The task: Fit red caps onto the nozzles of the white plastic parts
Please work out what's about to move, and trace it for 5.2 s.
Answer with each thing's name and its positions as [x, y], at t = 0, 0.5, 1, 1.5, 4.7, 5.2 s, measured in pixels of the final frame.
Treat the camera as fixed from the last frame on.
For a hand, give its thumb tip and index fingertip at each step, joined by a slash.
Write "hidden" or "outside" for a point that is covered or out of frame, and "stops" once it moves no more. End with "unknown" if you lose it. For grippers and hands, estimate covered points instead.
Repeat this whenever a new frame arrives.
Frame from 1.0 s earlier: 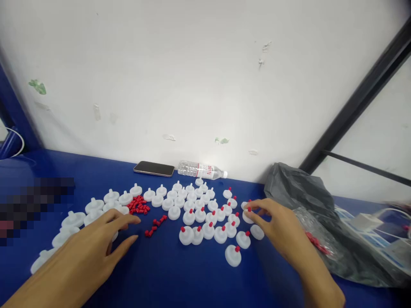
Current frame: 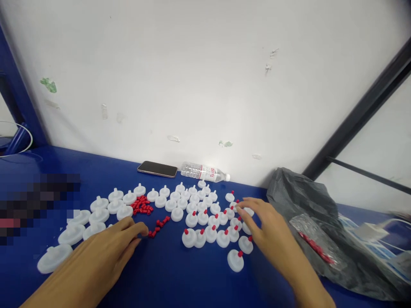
white plastic nozzle part: hidden hidden [214, 205] [156, 249] [257, 211] [264, 221]
small red cap: [150, 234] [148, 228] [146, 221] [144, 212] [251, 206] [268, 216]
left hand: [138, 236]/[146, 240] [140, 239]/[155, 240] [142, 232]/[149, 234] [142, 212]/[146, 215] unknown
right hand: [240, 209]/[233, 210] [211, 215]/[208, 207] [210, 210]/[204, 200] [159, 259]/[139, 260] [251, 208]/[247, 208] [264, 219]/[263, 224]

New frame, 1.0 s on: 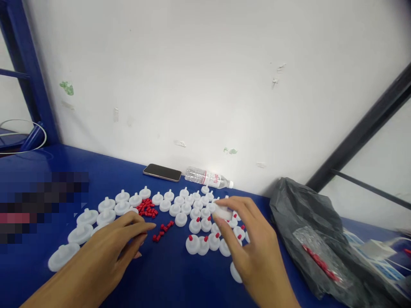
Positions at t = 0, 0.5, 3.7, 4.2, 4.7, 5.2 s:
white plastic nozzle part: [223, 212] [164, 254] [265, 222] [269, 232] [266, 239] [266, 239]
small red cap: [154, 224] [154, 215] [258, 215] [273, 227] [271, 234] [271, 234]
left hand: [149, 235]/[155, 237] [154, 216]/[155, 219] unknown
right hand: [218, 218]/[212, 207] [167, 264]/[149, 263] [258, 218]/[254, 217] [269, 229]/[267, 234] [297, 207]/[297, 241] [386, 220]/[333, 254]

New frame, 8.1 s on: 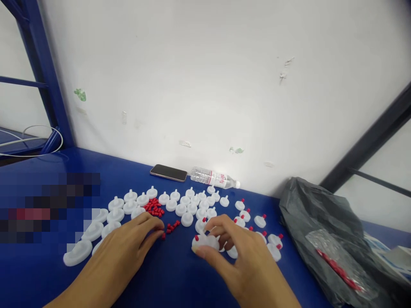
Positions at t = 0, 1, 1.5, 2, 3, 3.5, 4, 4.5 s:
white plastic nozzle part: [208, 244] [186, 247] [167, 268] [161, 261] [224, 204] [223, 216] stops
small red cap: [162, 235] [173, 245] [154, 275] [158, 268] [227, 198] [226, 210] stops
left hand: [160, 231]/[164, 235] [175, 241]/[176, 243] [159, 287]/[187, 271] unknown
right hand: [197, 245]/[202, 236] [173, 264]/[175, 235] [149, 282]/[161, 256] [157, 268]/[152, 266] [229, 201]/[226, 204] [225, 197]/[224, 202] [226, 192]/[223, 199] [225, 194]/[221, 193]

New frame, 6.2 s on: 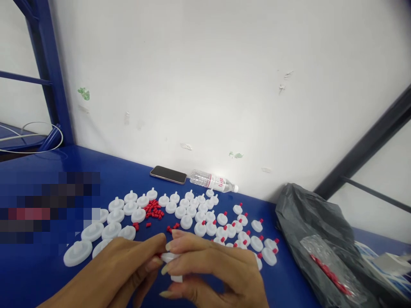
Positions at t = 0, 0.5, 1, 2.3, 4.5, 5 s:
white plastic nozzle part: [173, 265] [165, 267] [203, 238] hidden [225, 209] [225, 209]
white plastic nozzle part: hidden hidden hidden hidden [183, 268] [185, 256]
small red cap: hidden hidden [190, 235] hidden [228, 204] [228, 204]
right hand: [158, 288]/[155, 269] [151, 296]/[146, 279] [201, 234]/[189, 229] [217, 199]/[210, 199] [173, 292]/[171, 252] [172, 269]/[171, 239]

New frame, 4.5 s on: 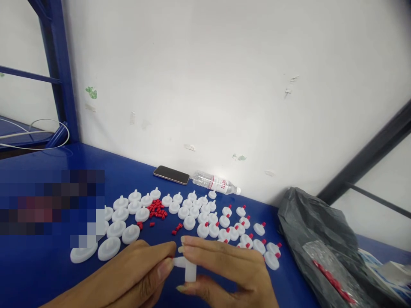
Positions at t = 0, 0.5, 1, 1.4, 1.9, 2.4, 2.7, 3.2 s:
white plastic nozzle part: [189, 269] [189, 256] [280, 247] [284, 276] [269, 278] stops
white plastic nozzle part: hidden hidden hidden [202, 217] [202, 217] [202, 217] [202, 217] [200, 238]
small red cap: hidden hidden [276, 239] [290, 268] [276, 272] stops
right hand: [177, 292]/[179, 252] [176, 269]/[176, 238] [271, 241]/[275, 241] [280, 271]/[283, 281] [268, 249]/[266, 255] [194, 238]/[205, 216] [199, 227]/[204, 216] [201, 239]/[193, 236]

